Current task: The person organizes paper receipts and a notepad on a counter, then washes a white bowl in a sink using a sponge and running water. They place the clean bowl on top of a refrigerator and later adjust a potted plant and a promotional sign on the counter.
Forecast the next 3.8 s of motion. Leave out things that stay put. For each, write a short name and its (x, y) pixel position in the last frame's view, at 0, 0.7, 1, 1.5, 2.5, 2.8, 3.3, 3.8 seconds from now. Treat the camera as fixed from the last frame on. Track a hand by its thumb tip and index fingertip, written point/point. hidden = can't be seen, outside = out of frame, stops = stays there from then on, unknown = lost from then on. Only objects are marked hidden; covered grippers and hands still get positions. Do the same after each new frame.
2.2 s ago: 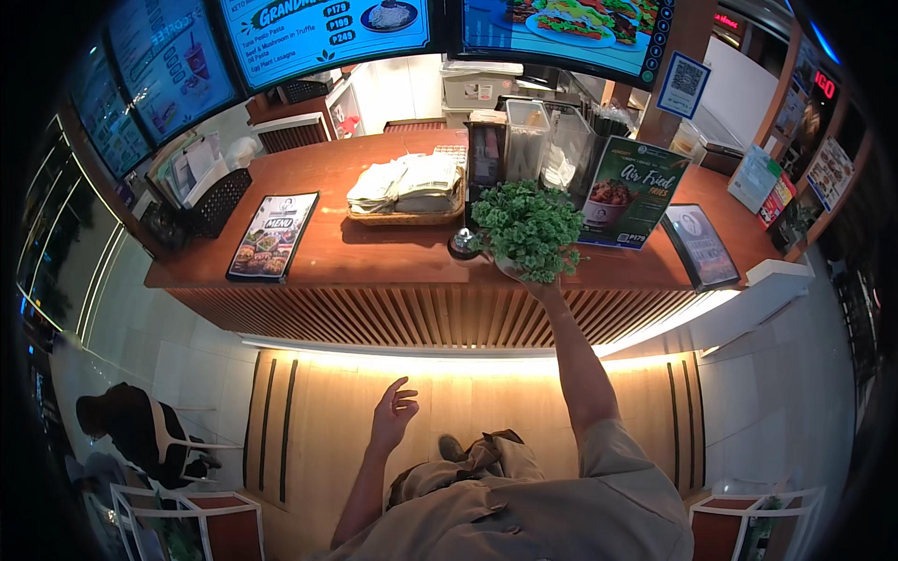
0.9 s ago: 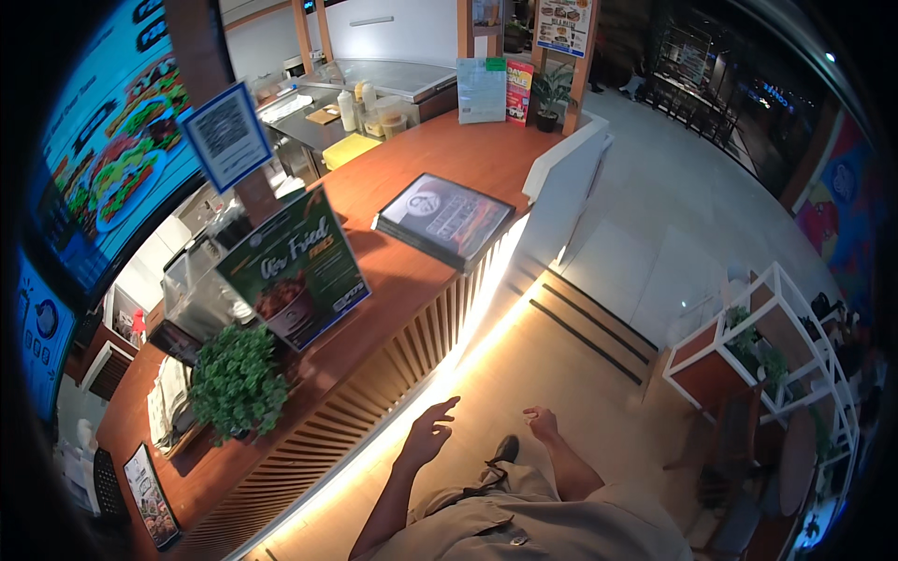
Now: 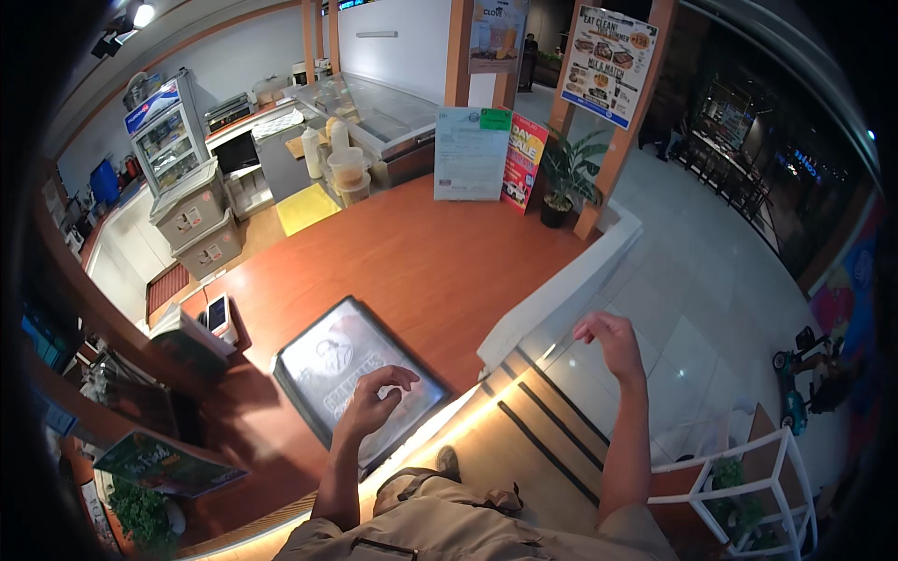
pale certificate with green sticker: (470, 154) (467, 155) (455, 157) (383, 184) (341, 184) (337, 185) (337, 184) (351, 171)
red 3 Day Sale sign: (523, 163) (523, 163) (523, 163) (523, 163) (444, 153) (429, 154) stops
green receipt notice sign: hidden hidden hidden (515, 102) (515, 102) (515, 102) (515, 102) (500, 142)
left hand: (403, 389)/(408, 386) (365, 365)/(369, 354) (380, 326)/(384, 316) (355, 183)/(354, 187) (312, 182)/(312, 184) (310, 184)/(308, 186) (310, 193)/(294, 190) (341, 142)/(335, 133)
right hand: (583, 316)/(574, 325) (476, 106)/(474, 107) (464, 111)/(461, 115) (392, 124)/(389, 123) (447, 118)/(440, 117) (427, 119)/(416, 118) (464, 102)/(460, 103) (507, 130)/(499, 128)

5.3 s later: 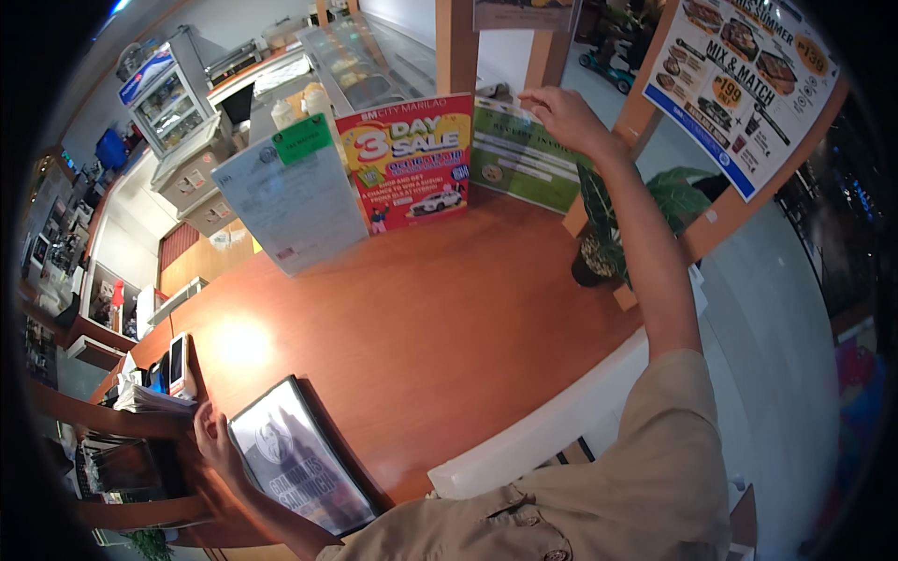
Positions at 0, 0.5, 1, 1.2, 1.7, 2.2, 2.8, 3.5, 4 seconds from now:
broad-leaf plant in black pot: (624, 229) (624, 229) (617, 241) (609, 254) stops
left hand: (221, 415)/(211, 405) (294, 489)/(257, 475) (290, 462)/(256, 442) (294, 460)/(260, 440) (304, 454)/(273, 431) (370, 472)/(356, 446) (372, 442)/(360, 416) (282, 312)/(278, 296) (266, 236)/(263, 226)
right hand: (534, 105)/(523, 96) (544, 327)/(546, 301) (583, 285)/(586, 281) (578, 297)/(583, 292) (532, 356)/(543, 354) (473, 406)/(481, 402) (516, 258)/(477, 224) (449, 215)/(439, 216) (476, 167)/(474, 159)

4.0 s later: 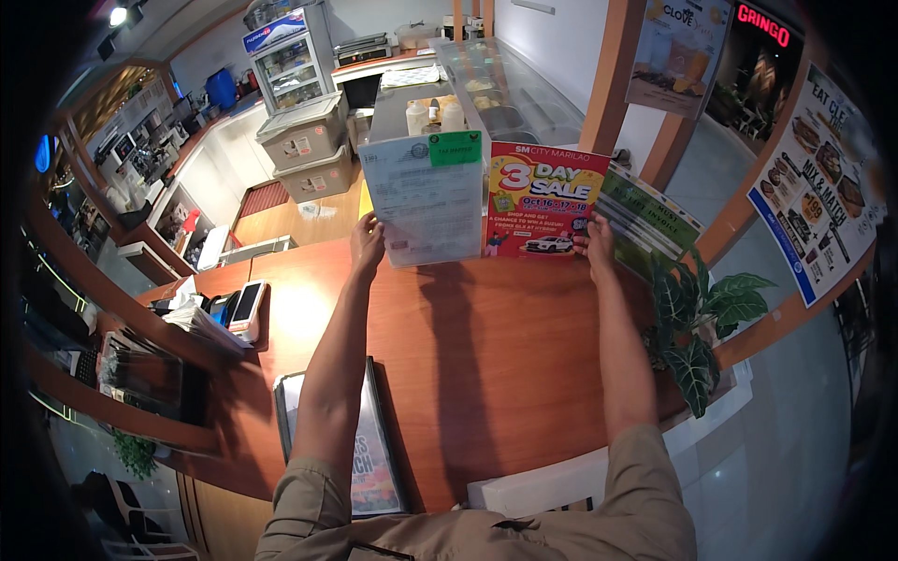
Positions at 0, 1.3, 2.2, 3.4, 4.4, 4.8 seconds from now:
pale certificate with green sticker: (427, 199) (423, 174) (529, 204) stops
red 3 Day Sale sign: (543, 201) (431, 262) (420, 209) stops
green receipt notice sign: (645, 223) (645, 223) (645, 223) (645, 223) (629, 224) (625, 224)
left hand: (381, 222)/(378, 212) (381, 281)/(382, 276) (377, 230)/(378, 224) (372, 250)/(361, 231) (295, 420)/(277, 396) (297, 428)/(287, 408)
right hand: (589, 222)/(588, 214) (511, 230)/(507, 213) (568, 218)/(568, 210) (574, 230)/(587, 211) (655, 191)/(651, 176) (657, 204)/(655, 197)

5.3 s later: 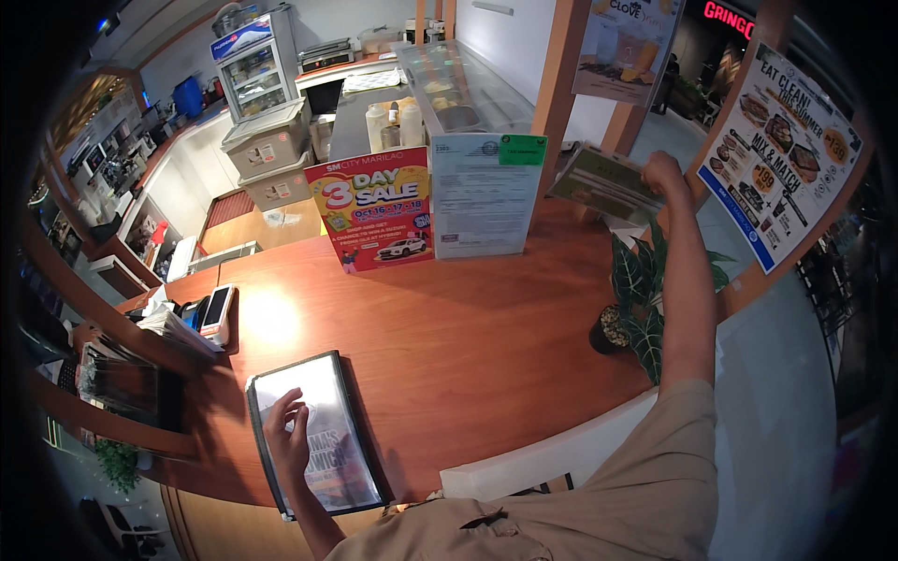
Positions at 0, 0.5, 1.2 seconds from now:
green receipt notice sign: (608, 187) (567, 231) (385, 285)
left hand: (303, 410)/(299, 394) (425, 344)/(411, 303) (322, 299)/(317, 294)
right hand: (649, 180)/(650, 174) (590, 186)/(586, 182) (494, 145)/(494, 129)

